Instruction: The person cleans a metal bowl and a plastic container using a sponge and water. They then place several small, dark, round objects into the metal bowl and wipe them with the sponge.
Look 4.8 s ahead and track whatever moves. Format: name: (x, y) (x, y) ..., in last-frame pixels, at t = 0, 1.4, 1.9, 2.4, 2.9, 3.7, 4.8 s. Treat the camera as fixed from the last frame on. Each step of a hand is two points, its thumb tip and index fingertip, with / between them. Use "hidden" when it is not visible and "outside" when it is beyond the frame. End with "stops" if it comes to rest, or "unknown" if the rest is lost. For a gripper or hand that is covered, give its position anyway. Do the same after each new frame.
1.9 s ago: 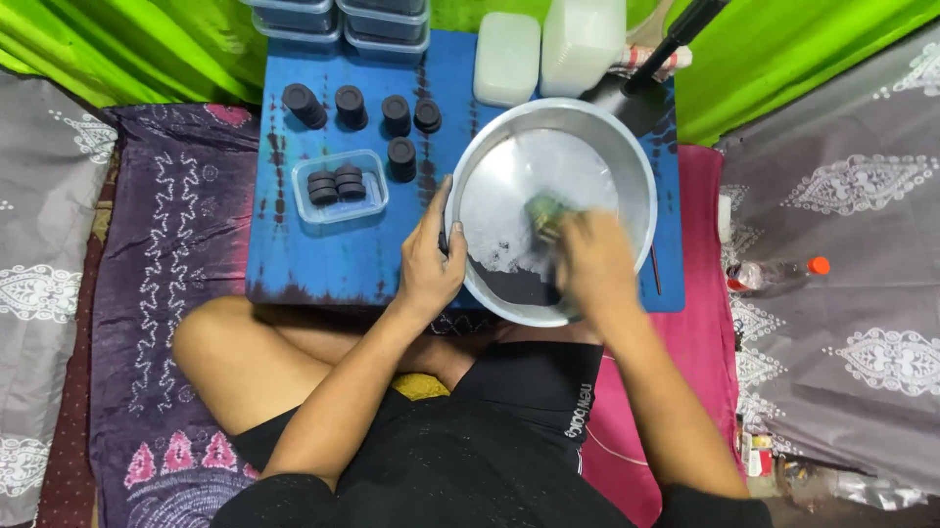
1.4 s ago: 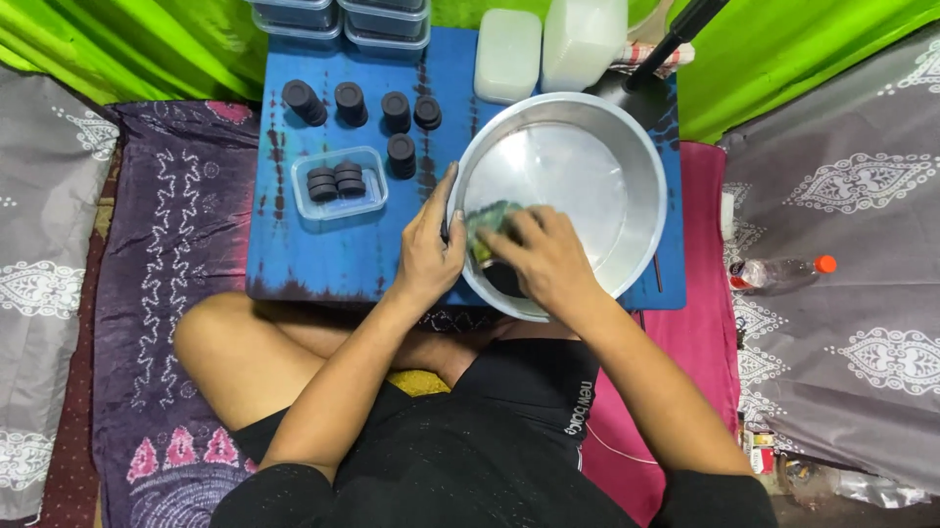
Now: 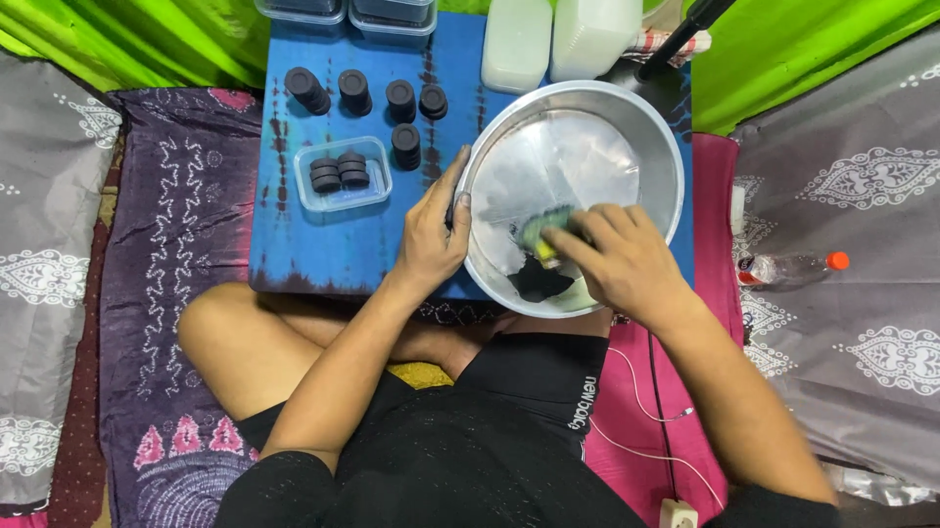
round metal bowl: (570, 199) (554, 185) (553, 185) (553, 185) (554, 188) (549, 200) (556, 197)
green scrub brush with yellow grip: (546, 238) (510, 266) (558, 264) (561, 273) (514, 254) (724, 241) (834, 261)
left hand: (461, 195)/(467, 150) (447, 191)/(446, 147) (443, 196)/(441, 152) (443, 200)/(441, 155) (443, 202)/(442, 160) (496, 226)/(503, 197) (787, 256)/(790, 252)
right hand: (571, 244)/(550, 232) (504, 283)/(500, 255) (584, 284)/(572, 265) (591, 284)/(575, 270) (512, 270)/(513, 247) (734, 247)/(746, 229) outside

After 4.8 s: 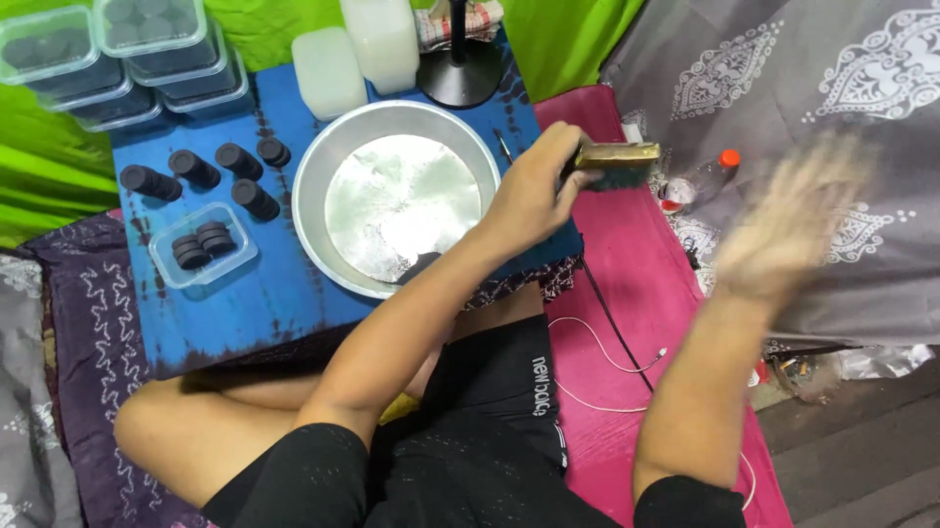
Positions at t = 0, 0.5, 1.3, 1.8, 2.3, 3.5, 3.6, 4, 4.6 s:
green scrub brush with yellow grip: (617, 161) (664, 148) (678, 245) (541, 217) (528, 211) stops
left hand: (587, 172)/(583, 167) (608, 142)/(603, 77) (303, 267)/(303, 246) (323, 255)/(289, 225) (299, 257)/(308, 259) (402, 57)/outside (402, 57)/outside (405, 61)/outside (393, 60)/outside
right hand: (836, 191)/(879, 150) (683, 149)/(700, 136) (696, 251)/(717, 248) (556, 201)/(567, 193) (434, 84)/(414, 50) (411, 34)/(406, 33) (410, 35)/(405, 35) (410, 35)/(398, 29) (402, 34)/(395, 39)

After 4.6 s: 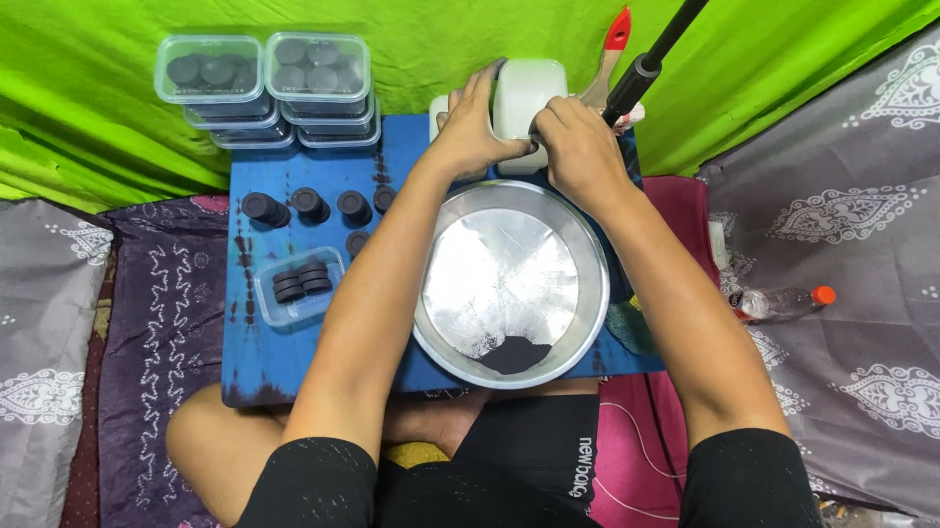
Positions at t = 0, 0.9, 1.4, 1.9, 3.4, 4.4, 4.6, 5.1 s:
small clear plastic container: (529, 100) (524, 102) (522, 102) (519, 97) (529, 98) (530, 177) (515, 273) (387, 375)
left hand: (530, 149)/(501, 61) (534, 152)/(502, 64) (537, 153)/(501, 65) (534, 149)/(505, 64) (536, 151)/(499, 61) (491, 139)/(487, 70) (477, 267)/(476, 217) (351, 403)/(348, 360)
right hand: (551, 133)/(546, 137) (535, 65)/(533, 54) (541, 67)/(531, 56) (496, 105)/(524, 60) (550, 92)/(554, 58) (563, 162)/(549, 125) (543, 257)/(530, 224) (599, 315)/(631, 281)

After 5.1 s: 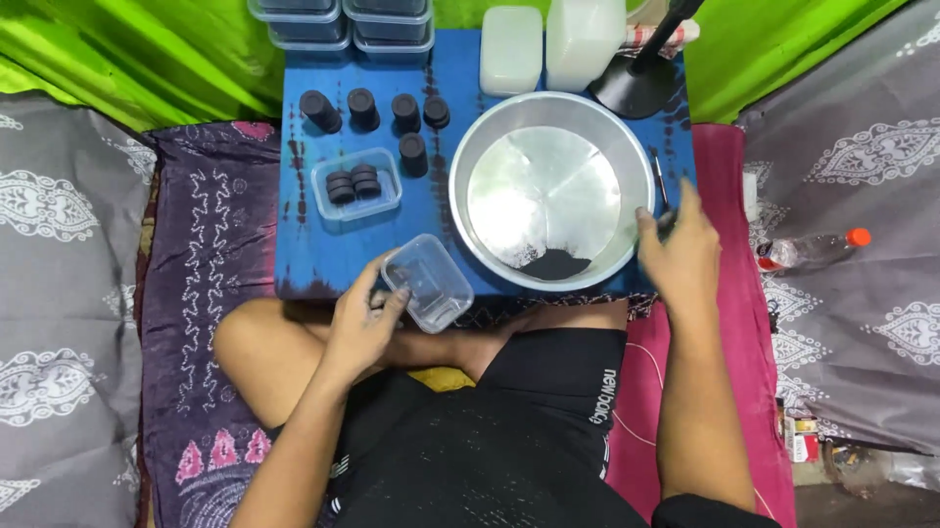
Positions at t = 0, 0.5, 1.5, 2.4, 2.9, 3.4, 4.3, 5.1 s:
round metal bowl: (552, 191) (567, 188) (594, 107) (613, 113) (542, 101) (542, 101) (572, 111) (583, 110)
small clear plastic container: (427, 282) (435, 276) (535, 250) stops
thin paintbrush: (661, 185) (661, 185) (661, 185) (661, 185) (661, 185) (672, 216) (699, 292) (601, 217)
left hand: (402, 287)/(398, 251) (416, 276)/(408, 252) (470, 210)/(447, 173) (496, 224)/(474, 178) (461, 178)/(464, 186) (460, 179)/(465, 186) (468, 187)/(464, 211) (487, 195)/(486, 203)
right hand: (645, 214)/(679, 182) (645, 239)/(661, 229) (666, 199)/(676, 199) (677, 200)/(681, 198) (738, 180)/(735, 183) (656, 169)/(673, 182) (696, 280)/(681, 275) (613, 220)/(595, 212)

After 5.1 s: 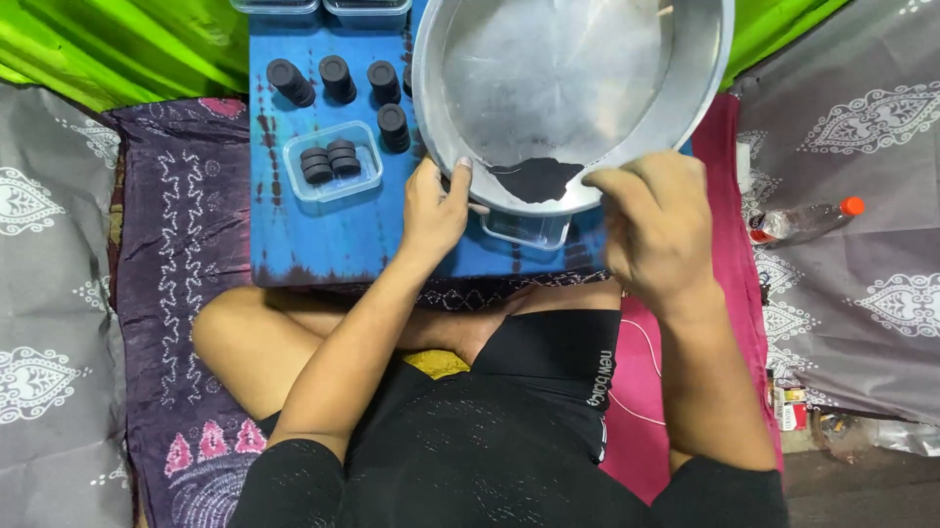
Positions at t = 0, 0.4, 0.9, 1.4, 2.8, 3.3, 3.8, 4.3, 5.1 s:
round metal bowl: (573, 70) (570, 71) (572, 68) (572, 71) (576, 72) (589, 76) (590, 78) (588, 87) (599, 107)
thin paintbrush: (594, 187) (548, 154) (540, 151) (545, 146) (632, 224) (617, 247) (592, 263) (626, 244) (618, 248)
left hand: (472, 166)/(471, 175) (481, 163)/(475, 159) (481, 167)/(472, 148) (484, 168)/(471, 144) (459, 169)/(455, 181) (458, 160)/(454, 180) (465, 157)/(459, 176) (464, 157)/(456, 181) (463, 160)/(459, 186)
right hand: (608, 188)/(588, 180) (527, 172)/(520, 168) (522, 170)/(519, 169) (520, 168)/(521, 161) (624, 210)/(611, 202) (603, 224)/(594, 215) (577, 247)/(568, 240) (616, 234)/(613, 221) (611, 239)/(600, 229)

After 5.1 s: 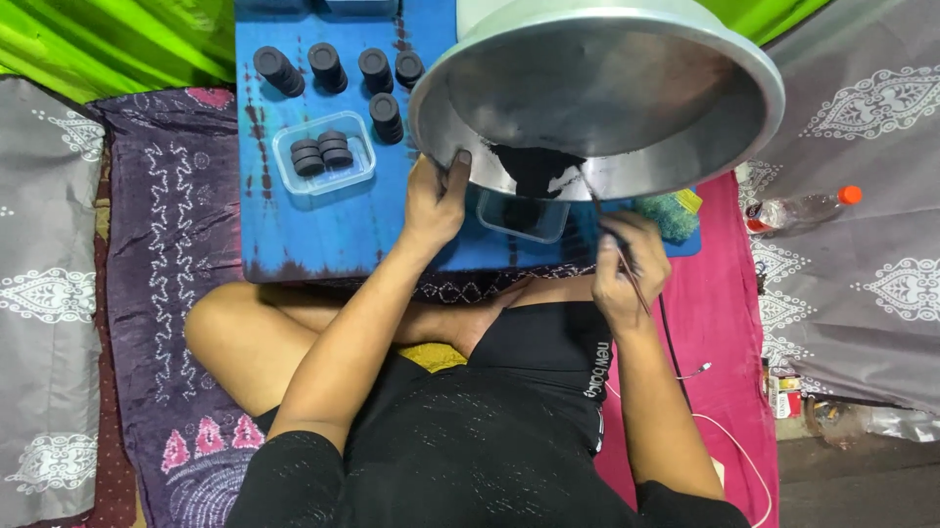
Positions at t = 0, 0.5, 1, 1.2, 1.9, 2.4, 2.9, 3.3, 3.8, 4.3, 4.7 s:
round metal bowl: (596, 97) (597, 104) (597, 112) (599, 110) (596, 105) (589, 81) (592, 89) (596, 86) (586, 70) stops
thin paintbrush: (615, 242) (610, 241) (594, 234) (587, 238) (591, 239) (573, 232) (598, 239) (624, 234) (596, 235) (597, 238) (604, 227)
left hand: (457, 152)/(454, 179) (456, 152)/(456, 185) (457, 152)/(457, 187) (459, 152)/(461, 187) (455, 150)/(465, 164) (457, 155)/(456, 152) (459, 156)/(459, 166) stops
right hand: (608, 233)/(597, 222) (598, 227)/(590, 216) (591, 226)/(575, 215) (578, 228)/(569, 217) (573, 222)/(564, 210) (561, 224)/(547, 211) (580, 223)/(567, 214) (615, 222)/(609, 216) (593, 228)/(580, 220) (605, 243)/(593, 230) (620, 233)/(611, 221)

